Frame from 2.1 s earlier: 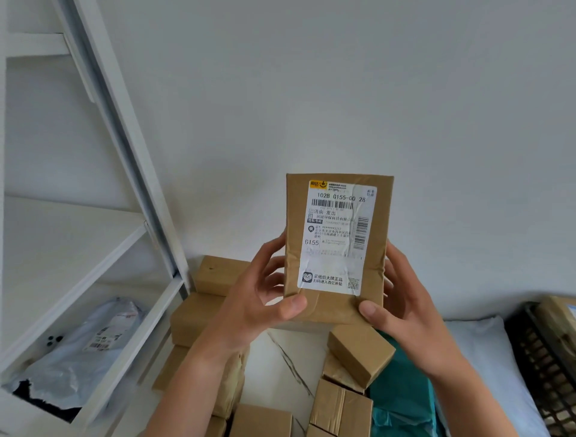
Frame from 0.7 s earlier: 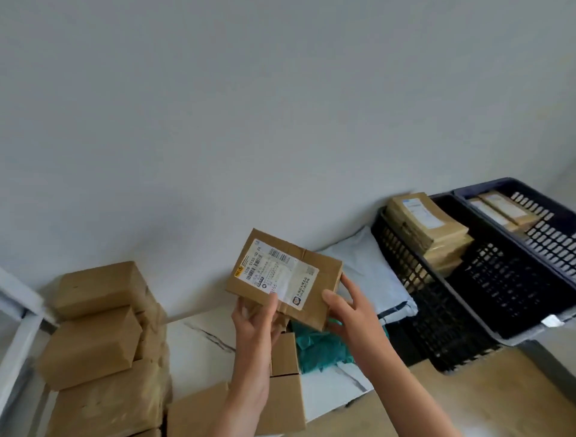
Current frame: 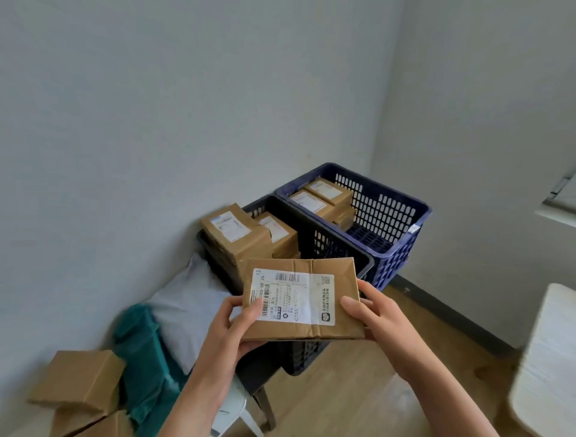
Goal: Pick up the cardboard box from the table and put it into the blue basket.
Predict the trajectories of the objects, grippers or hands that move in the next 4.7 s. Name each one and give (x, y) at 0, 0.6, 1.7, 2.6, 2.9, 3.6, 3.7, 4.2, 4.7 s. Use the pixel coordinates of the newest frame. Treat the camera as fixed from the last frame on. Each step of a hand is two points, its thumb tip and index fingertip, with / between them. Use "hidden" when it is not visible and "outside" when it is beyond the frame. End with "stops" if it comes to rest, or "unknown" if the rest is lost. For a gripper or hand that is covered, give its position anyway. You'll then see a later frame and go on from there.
cardboard box with yellow-marked label and creased tape: (302, 298) (364, 199) (347, 232) (361, 204) (348, 174) (313, 178) (313, 177) (307, 181) (310, 186)
left hand: (265, 307)/(260, 305) (337, 198)/(340, 202) (338, 222)/(340, 222) (332, 208)/(331, 206) (335, 196)/(323, 191) (307, 178)/(293, 172) (305, 172)/(293, 167) (308, 181)/(298, 175) (312, 156)/(302, 157)
right hand: (341, 297)/(341, 274) (390, 194)/(393, 185) (352, 232)/(350, 235) (371, 194)/(364, 194) (361, 173)/(351, 178) (321, 171)/(322, 170) (314, 169)/(312, 161) (310, 181)/(304, 170) (344, 146)/(334, 145)

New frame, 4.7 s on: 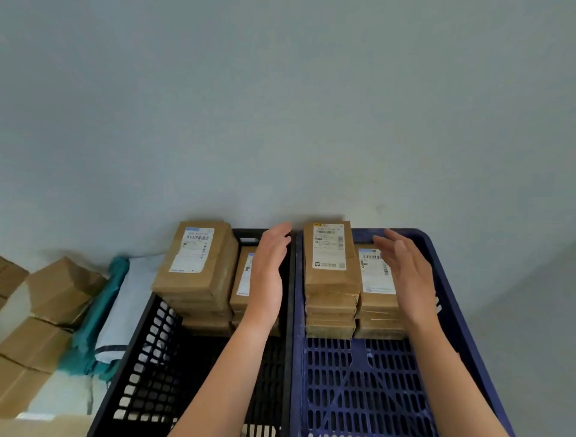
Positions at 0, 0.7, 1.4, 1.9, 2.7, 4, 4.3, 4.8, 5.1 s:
left hand: (286, 237)/(293, 224) (8, 301)/(16, 279) outside outside outside outside outside outside outside
right hand: (398, 242)/(383, 229) (142, 255)/(129, 250) outside outside outside outside outside outside outside

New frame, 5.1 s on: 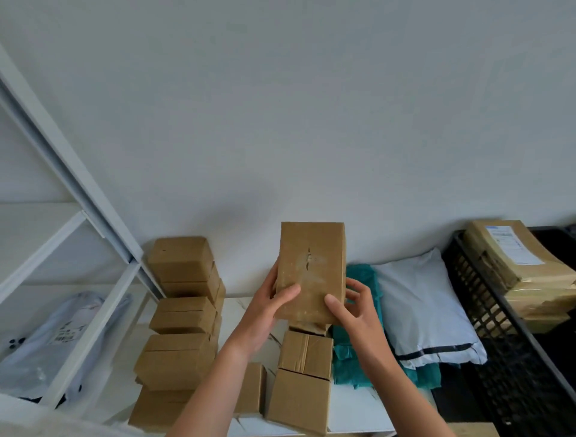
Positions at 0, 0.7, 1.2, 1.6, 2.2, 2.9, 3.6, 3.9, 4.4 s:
cardboard box with glossy tape over its label: (311, 272) (316, 253) (308, 240) (318, 235) (329, 246) (318, 325) (339, 264) (356, 250) (352, 252)
left hand: (301, 284)/(294, 260) (304, 275)/(287, 247) (248, 260)/(263, 242) (266, 250)/(275, 227) (285, 260)/(290, 246) (328, 270)/(330, 246) (323, 304)/(306, 247) (326, 306)/(306, 227) (331, 299)/(311, 232)
right hand: (326, 298)/(339, 279) (335, 272)/(344, 253) (361, 273)/(343, 246) (346, 249)/(342, 265) (353, 245)/(359, 240) (339, 322)/(329, 274) (363, 299)/(362, 255) (386, 302)/(389, 234) (382, 297)/(379, 239)

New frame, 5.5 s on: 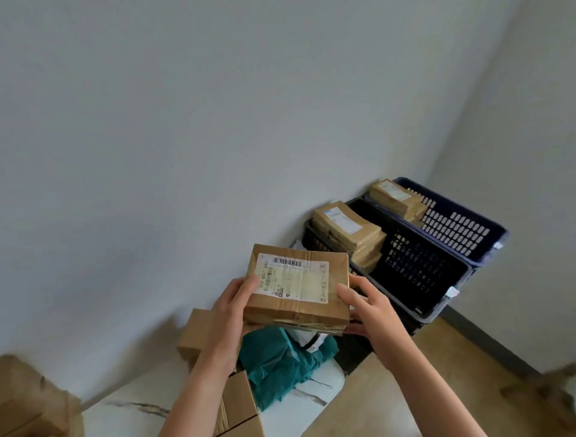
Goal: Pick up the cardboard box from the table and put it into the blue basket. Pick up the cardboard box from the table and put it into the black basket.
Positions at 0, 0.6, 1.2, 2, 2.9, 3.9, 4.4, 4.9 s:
cardboard box with glossy tape over its label: (298, 288) (480, 269) (532, 245) (448, 181) (431, 177) (433, 179) (433, 179) hidden
left hand: (255, 279)/(265, 279) (446, 248)/(450, 249) (510, 223)/(512, 230) (428, 168)/(425, 171) (415, 177)/(402, 172) (436, 160)/(427, 155) (432, 173)/(424, 167) (413, 249)/(399, 239)
right hand: (337, 285)/(337, 271) (531, 277)/(511, 267) (571, 252)/(558, 250) (467, 180)/(464, 187) (441, 174)/(432, 167) (453, 155)/(441, 153) (441, 163)/(431, 163) (416, 205)/(403, 208)

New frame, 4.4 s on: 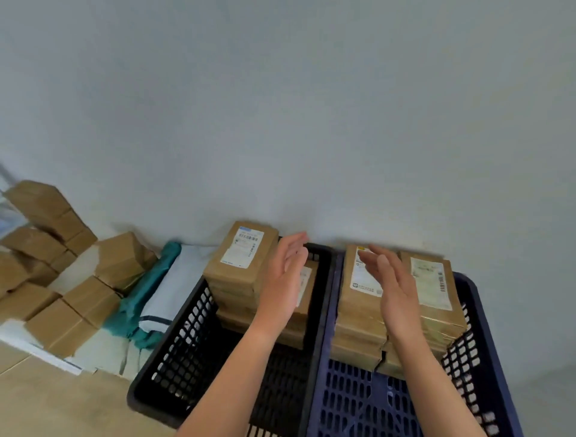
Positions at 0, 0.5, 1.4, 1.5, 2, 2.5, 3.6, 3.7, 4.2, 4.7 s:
small plain cardboard box with center seam: (9, 272) (9, 272) (9, 272) (9, 272) outside (49, 257) (65, 268) stops
left hand: (304, 248)/(309, 234) (28, 263)/(42, 247) outside outside outside outside outside outside outside outside
right hand: (381, 255)/(367, 245) (125, 242)/(120, 236) outside outside outside (3, 261)/(37, 239) outside/(9, 262) outside/(12, 256) outside outside

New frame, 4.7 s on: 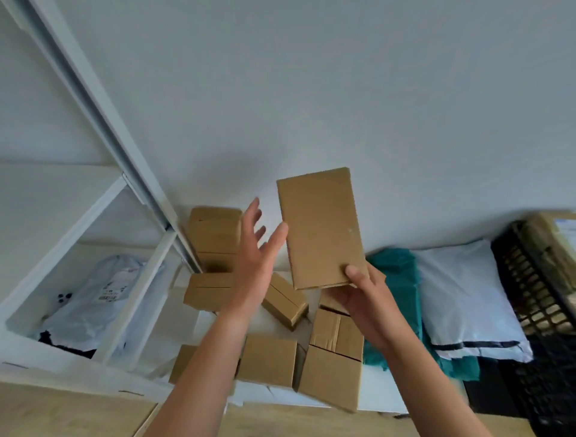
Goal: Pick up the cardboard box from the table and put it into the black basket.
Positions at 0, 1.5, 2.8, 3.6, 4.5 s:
smooth flat cardboard box with yellow-marked label: (321, 228) (297, 208) (329, 214) (317, 167) (286, 189)
left hand: (286, 224)/(267, 198) (247, 204)/(268, 191) (297, 231)/(286, 185) (274, 236)/(266, 145) (277, 226)/(256, 176)
right hand: (343, 268)/(333, 257) (359, 211)/(348, 194) (338, 228)/(352, 209) (337, 236)/(362, 166) (312, 222)/(341, 183)

